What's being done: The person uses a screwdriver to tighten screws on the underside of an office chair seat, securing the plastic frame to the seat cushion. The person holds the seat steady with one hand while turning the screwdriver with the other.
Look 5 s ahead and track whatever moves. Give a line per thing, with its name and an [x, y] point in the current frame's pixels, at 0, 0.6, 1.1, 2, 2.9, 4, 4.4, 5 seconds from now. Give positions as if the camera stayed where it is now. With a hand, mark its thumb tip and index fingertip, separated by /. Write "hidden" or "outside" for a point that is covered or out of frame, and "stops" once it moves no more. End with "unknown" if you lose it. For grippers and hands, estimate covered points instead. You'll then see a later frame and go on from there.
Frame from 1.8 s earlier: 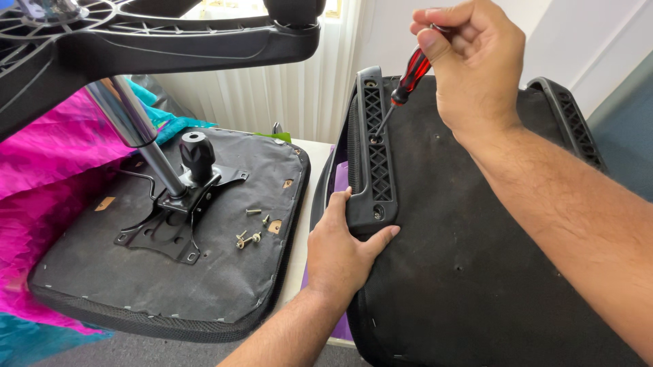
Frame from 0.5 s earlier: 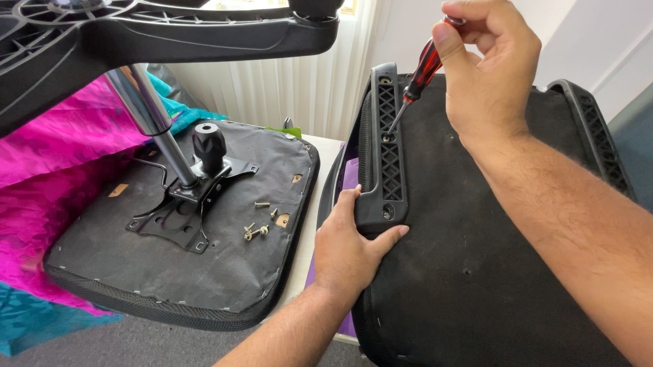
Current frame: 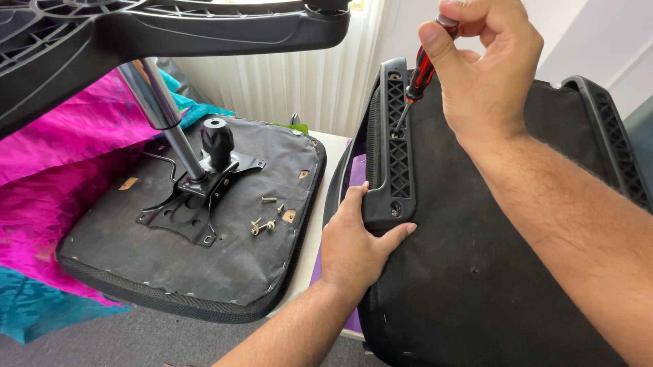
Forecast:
right hand: [421, 27]/[443, 8] [448, 17]/[444, 10] [445, 25]/[446, 8] [454, 18]/[455, 4] [451, 22]/[450, 5] [434, 25]/[453, 8] [444, 24]/outside [448, 21]/[452, 14]

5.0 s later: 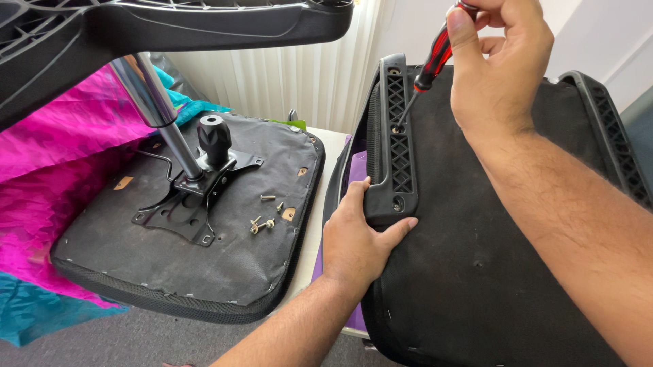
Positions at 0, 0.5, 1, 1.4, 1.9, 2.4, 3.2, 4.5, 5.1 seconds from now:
red and black screwdriver: [432, 67] [425, 70] [430, 66] [429, 68] [436, 63] [429, 64] [436, 66] [441, 69] [445, 71]
right hand: [453, 14]/[458, 7] [434, 26]/[446, 13] [452, 6]/outside [444, 17]/[452, 5] [474, 8]/outside [453, 17]/outside [459, 16]/outside [473, 24]/[470, 5] [467, 23]/[484, 18]

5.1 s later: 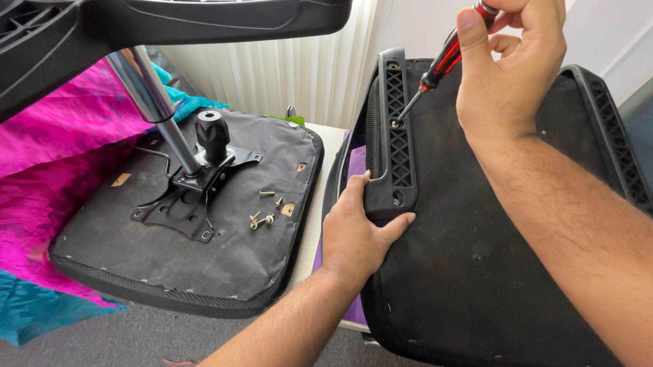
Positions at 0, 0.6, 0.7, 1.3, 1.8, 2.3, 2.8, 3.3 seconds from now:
small silver screw: [395, 123] [396, 125] [395, 125] [398, 125] [401, 115] [406, 108] [395, 106] [393, 107]
left hand: [411, 217]/[366, 173] [409, 218]/[366, 175] [408, 218]/[366, 175] [404, 222]/[364, 175] [394, 214]/[357, 144] [403, 219]/[371, 155] [396, 215]/[370, 164] [396, 214]/[367, 176]
right hand: [460, 18]/[477, 13] [441, 17]/[461, 4] [441, 16]/[456, 9] [449, 40]/[469, 11] [448, 47]/[463, 11] [449, 44]/[473, 1] [448, 27]/[467, 3] [431, 35]/[451, 21]

